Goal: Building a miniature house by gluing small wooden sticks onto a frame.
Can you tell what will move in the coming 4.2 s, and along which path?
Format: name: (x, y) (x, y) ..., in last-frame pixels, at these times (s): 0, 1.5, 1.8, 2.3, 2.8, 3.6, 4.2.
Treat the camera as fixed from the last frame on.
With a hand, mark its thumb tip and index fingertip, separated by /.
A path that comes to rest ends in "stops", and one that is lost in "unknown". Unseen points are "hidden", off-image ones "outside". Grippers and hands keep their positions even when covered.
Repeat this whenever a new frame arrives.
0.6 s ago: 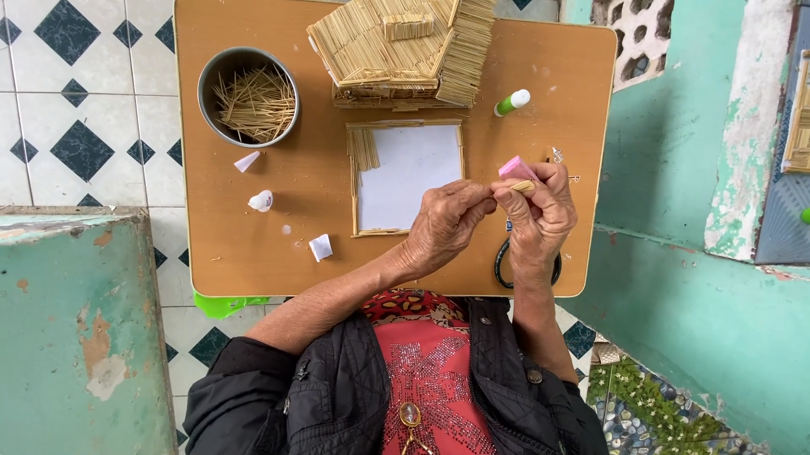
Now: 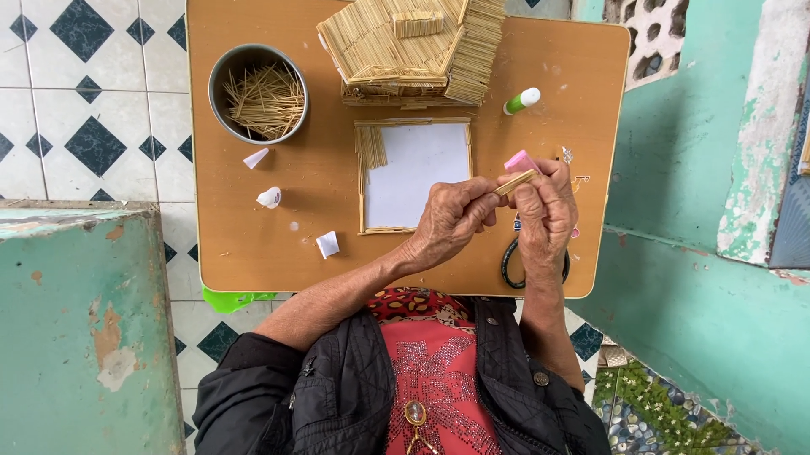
small bundle of wooden sticks: (515, 183) (518, 178) (521, 198) (496, 186) (496, 168) (500, 167) (494, 176)
pink sanding block: (523, 164) (529, 197) (604, 179) (529, 190) (488, 184) (501, 184) (537, 171)
left hand: (497, 194)/(505, 196) (499, 199)/(508, 208) (505, 213)/(513, 221) (489, 197)/(497, 204) (478, 186)/(487, 195) (480, 191)/(486, 204) (474, 193)/(483, 203)
right hand: (521, 184)/(504, 177) (521, 197)/(533, 190) (602, 187)/(620, 183) (526, 191)/(541, 187) (491, 188)/(504, 176) (499, 190)/(521, 184) (534, 169)/(552, 169)

